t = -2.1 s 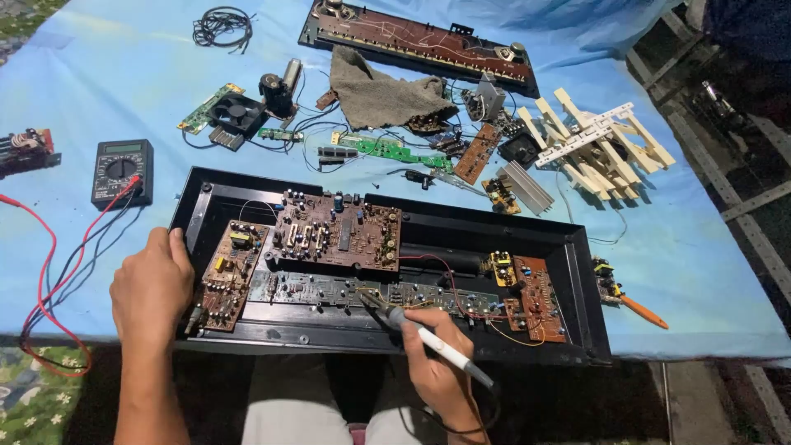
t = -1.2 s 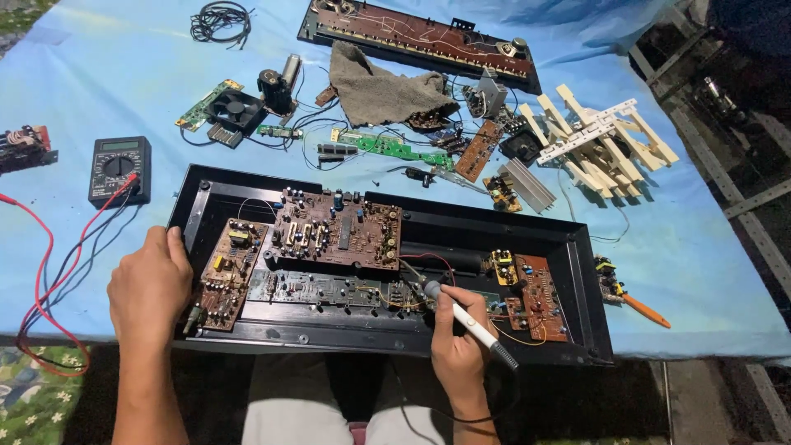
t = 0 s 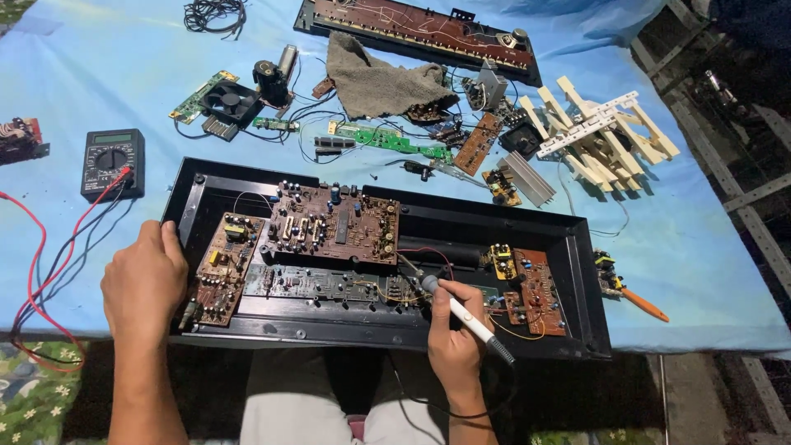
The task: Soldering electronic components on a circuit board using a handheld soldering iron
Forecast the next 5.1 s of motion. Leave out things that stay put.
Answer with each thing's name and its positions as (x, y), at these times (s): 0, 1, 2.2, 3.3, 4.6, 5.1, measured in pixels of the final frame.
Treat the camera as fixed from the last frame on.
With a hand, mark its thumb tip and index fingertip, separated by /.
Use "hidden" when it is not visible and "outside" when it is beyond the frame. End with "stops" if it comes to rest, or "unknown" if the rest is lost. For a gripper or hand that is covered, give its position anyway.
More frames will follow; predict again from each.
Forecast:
left hand: (167, 229)/(160, 249) (165, 230)/(158, 249) (225, 208)/(262, 225) (233, 206)/(268, 233) (236, 208)/(268, 235) (234, 208)/(259, 227)

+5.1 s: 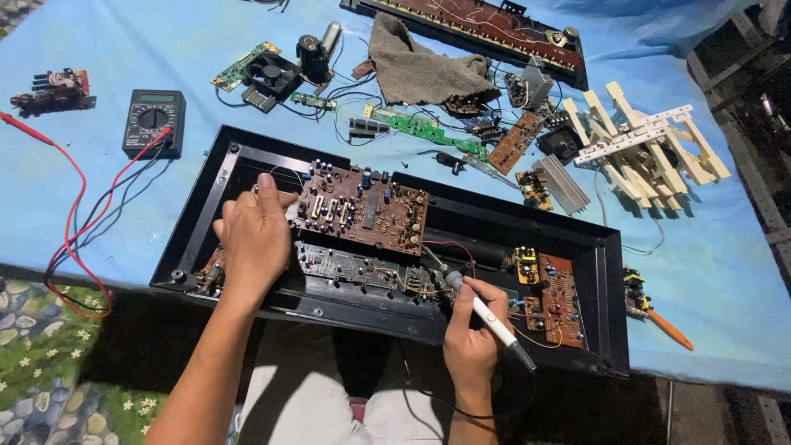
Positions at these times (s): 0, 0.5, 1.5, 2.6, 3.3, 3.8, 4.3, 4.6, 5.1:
left hand: (267, 180)/(288, 201) (270, 177)/(301, 202) (212, 174)/(203, 158) (182, 199)/(184, 200) (179, 202)/(179, 205) (174, 206)/(171, 209) stops

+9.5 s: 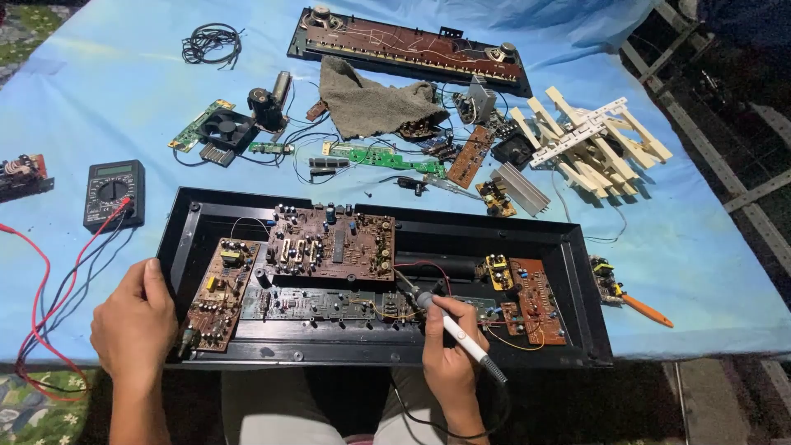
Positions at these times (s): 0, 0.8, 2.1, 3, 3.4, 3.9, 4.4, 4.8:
white soldering iron: (449, 324) (447, 325) (446, 325) (449, 326) (450, 323) (448, 321) (450, 322) (464, 337)
right hand: (428, 311)/(433, 301) (427, 311)/(433, 300) (425, 312)/(431, 302) (428, 311)/(432, 300) (429, 310)/(433, 300) (428, 309)/(432, 298) (429, 310)/(433, 299) (447, 326)/(453, 314)

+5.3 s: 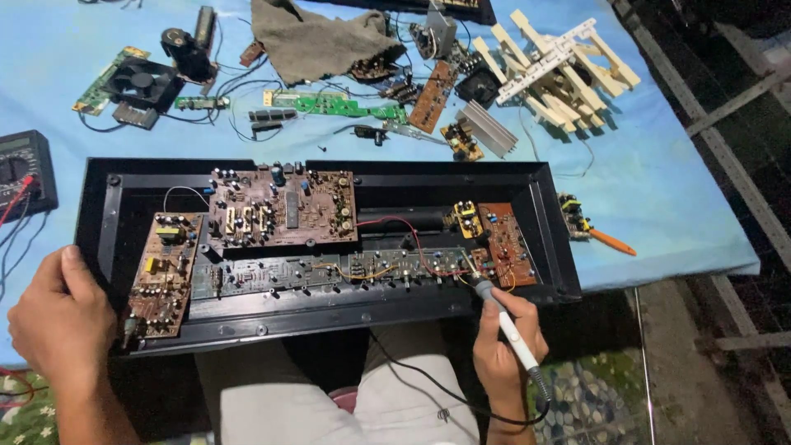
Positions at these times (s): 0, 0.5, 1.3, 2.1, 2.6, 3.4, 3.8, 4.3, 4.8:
white soldering iron: (504, 320) (526, 331) (412, 321) (367, 311) (365, 310) stops
left hand: (64, 254)/(65, 254) (56, 257)/(61, 260) (58, 261)/(61, 262) (55, 262)/(62, 264) (55, 261)/(61, 265) (52, 261)/(58, 260) stops
right hand: (491, 301)/(500, 292) (511, 309)/(522, 301) (381, 312)/(385, 298) (341, 307)/(347, 292) (338, 305)/(345, 291) (337, 306)/(342, 295) stops

